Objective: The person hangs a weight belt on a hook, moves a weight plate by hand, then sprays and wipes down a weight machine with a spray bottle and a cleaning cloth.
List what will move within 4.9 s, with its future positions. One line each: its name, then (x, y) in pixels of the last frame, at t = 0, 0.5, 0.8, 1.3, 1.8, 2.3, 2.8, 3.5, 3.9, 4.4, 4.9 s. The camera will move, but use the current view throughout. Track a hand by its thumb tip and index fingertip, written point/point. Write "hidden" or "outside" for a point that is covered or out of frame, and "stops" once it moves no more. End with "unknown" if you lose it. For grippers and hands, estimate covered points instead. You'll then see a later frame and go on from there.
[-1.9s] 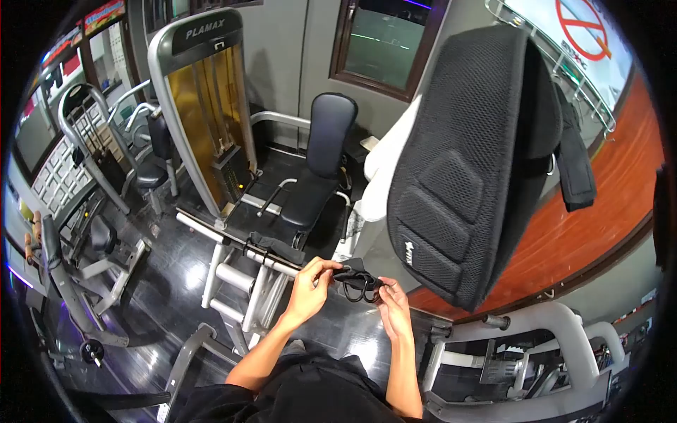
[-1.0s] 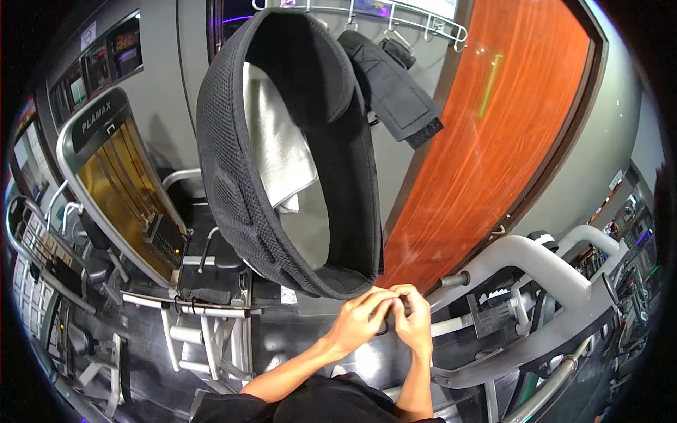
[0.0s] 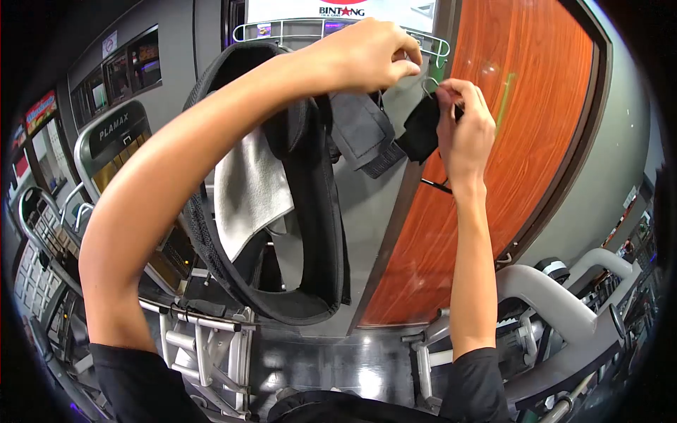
black ankle strap with metal rings: (423, 127) (405, 96) (406, 103) (403, 108) (405, 102) stops
black ankle strap with metal rings: (203, 308) (203, 308) (203, 308) (203, 308) (203, 308) (203, 308) (203, 308) (196, 305) (205, 300) (201, 313) (218, 319)
left hand: (417, 68)/(412, 61) (399, 45)/(395, 38) (398, 55)/(393, 50) (394, 79)/(397, 66) (275, 201)/(275, 191) (146, 313)/(154, 312) (185, 334)/(187, 330) (178, 315)/(180, 315) (171, 316)/(185, 313) (170, 319)/(176, 319) (166, 314)/(169, 308)
right hand: (444, 90)/(447, 88) (419, 54)/(421, 51) (414, 67)/(415, 65) (418, 83)/(419, 70) (326, 195)/(306, 189) (190, 307)/(184, 312) (199, 315)/(199, 317) (190, 314)/(190, 307) (191, 314)/(186, 309) (208, 344)/(207, 329) (235, 331)/(243, 320)

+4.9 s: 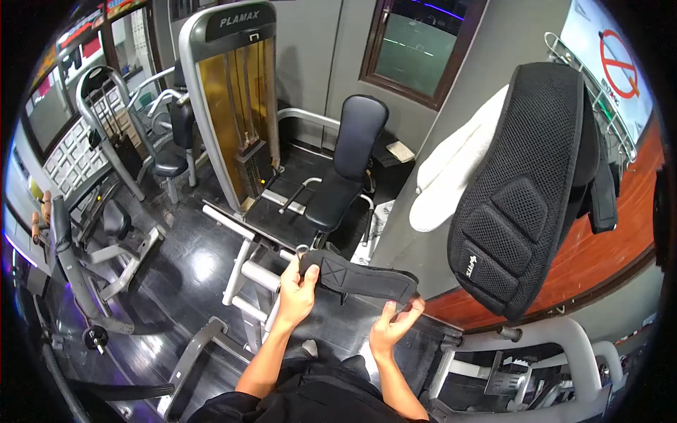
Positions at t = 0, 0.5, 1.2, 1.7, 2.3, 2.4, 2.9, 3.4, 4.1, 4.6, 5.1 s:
black ankle strap with metal rings: (358, 278) (371, 302) (442, 350) (522, 364) (602, 291) (610, 283) (631, 221) (624, 191) (618, 195) (618, 212) (618, 212)
left hand: (318, 265)/(320, 257) (347, 260)/(350, 252) (451, 338)/(453, 329) (522, 360)/(532, 350) (611, 273)/(610, 273) (619, 261)/(618, 262) (629, 223)/(625, 200) (627, 207)/(622, 177) (617, 225)/(622, 194) (602, 301)/(607, 290) (437, 364)/(435, 357)
right hand: (392, 302)/(409, 293) (418, 313)/(407, 301) (464, 343)/(464, 336) (543, 356)/(543, 352) (622, 276)/(621, 271) (626, 270)/(625, 266) (640, 205)/(640, 201) (630, 172)/(631, 167) (625, 193)/(626, 184) (627, 296)/(625, 291) (498, 357)/(482, 370)

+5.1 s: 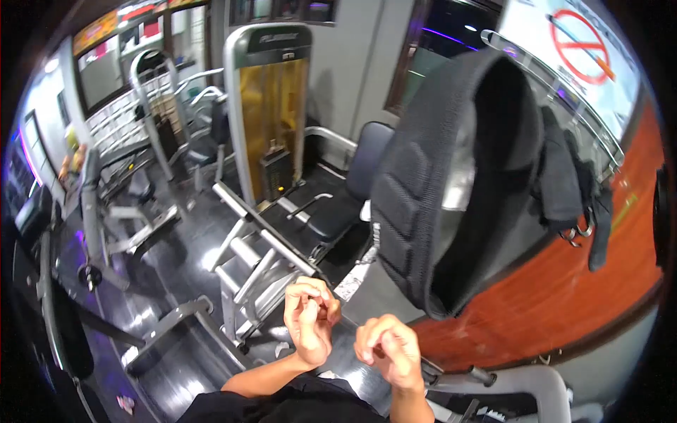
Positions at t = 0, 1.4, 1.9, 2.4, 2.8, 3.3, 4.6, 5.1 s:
left hand: (308, 304)/(311, 299) (134, 282)/(136, 279) (134, 283)/(137, 280) (114, 268)/(116, 264) (110, 221)/(113, 220) (103, 201)/(105, 199) (67, 236)/(70, 233) (60, 255)/(61, 255)
right hand: (386, 334)/(366, 343) (206, 236)/(201, 240) (205, 225)/(201, 229) (178, 215)/(174, 218) (146, 198)/(144, 202) (126, 182)/(124, 185) (70, 212)/(69, 216) (57, 242)/(57, 247)

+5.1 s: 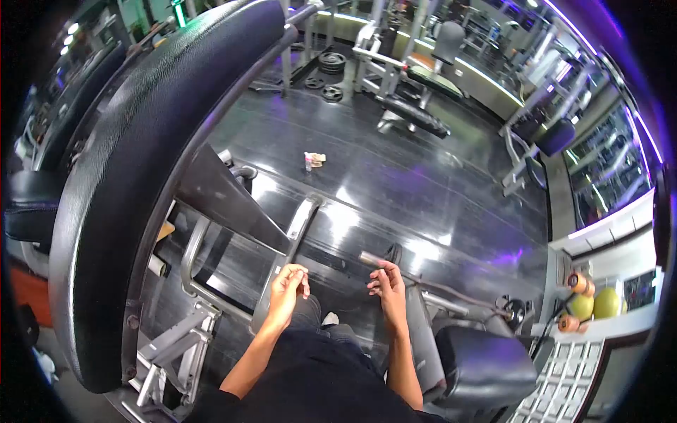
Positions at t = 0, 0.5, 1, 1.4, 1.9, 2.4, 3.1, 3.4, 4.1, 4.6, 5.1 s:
left hand: (300, 271)/(306, 272) (294, 183)/(301, 184) (318, 117)/(323, 117) (333, 98)/(334, 100) (328, 66)/(327, 67) (330, 44)/(330, 46) (323, 43)/(324, 49) (319, 56)/(320, 62) (321, 98)/(319, 100) stops
right hand: (380, 272)/(377, 264) (374, 190)/(360, 193) (373, 121)/(361, 125) (380, 92)/(375, 95) (376, 61)/(374, 64) (359, 57)/(356, 60) (338, 48)/(341, 51) (336, 58)/(338, 61) (339, 95)/(342, 94) stops

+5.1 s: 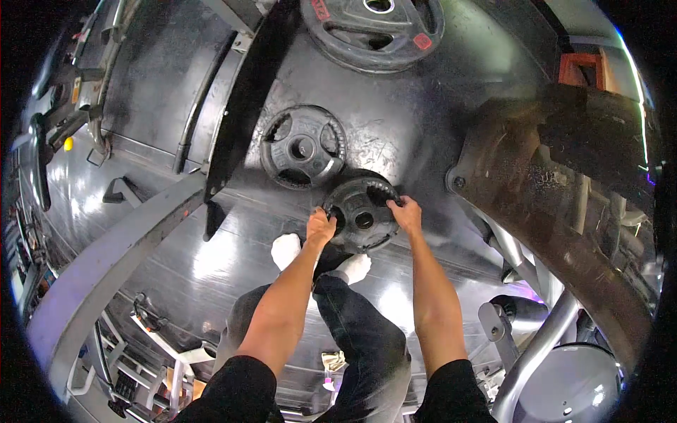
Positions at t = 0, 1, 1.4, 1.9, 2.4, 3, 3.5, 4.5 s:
small black weight plate: (362, 216) (304, 216) (348, 120) (381, 17) (379, 7) (377, 7) (382, 3) (382, 3)
left hand: (332, 217)/(319, 211) (262, 204)/(251, 195) (293, 109)/(277, 103) (331, 2)/outside outside outside (263, 114)/(251, 113) (296, 158)/(254, 148)
right hand: (388, 200)/(398, 198) (343, 204)/(359, 200) (393, 100)/(397, 106) (420, 5)/(425, 19) outside/(435, 13) (416, 2)/(433, 9) (351, 112)/(352, 104) (331, 144)/(345, 128)

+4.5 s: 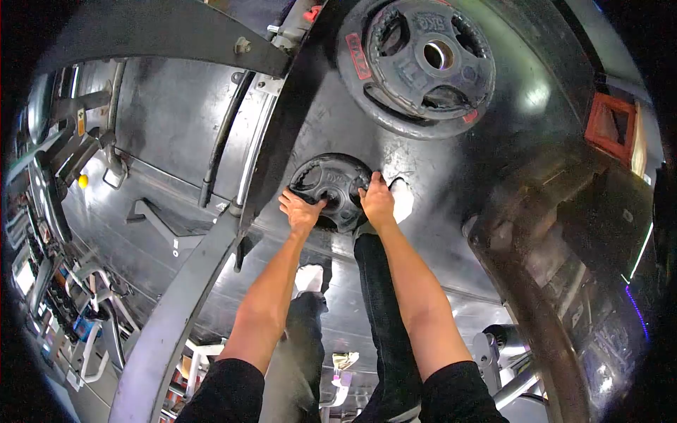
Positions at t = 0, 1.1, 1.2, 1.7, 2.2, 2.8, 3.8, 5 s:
small black weight plate: (331, 194) (410, 120) (423, 92) (450, 51) (448, 52) (445, 54) (457, 93) (457, 93)
left hand: (326, 202)/(284, 189) (378, 126)/(323, 71) (395, 93)/(336, 39) (432, 45)/(379, 1) (420, 43)/(378, 6) (410, 46)/(377, 7) (317, 340)/(319, 324) (318, 403)/(318, 394)
right hand: (361, 192)/(376, 177) (459, 141)/(477, 140) (472, 117)/(491, 123) (490, 77)/(503, 83) (490, 80)/(505, 81) (488, 83)/(500, 81) (358, 354)/(359, 347) (316, 401)/(319, 396)

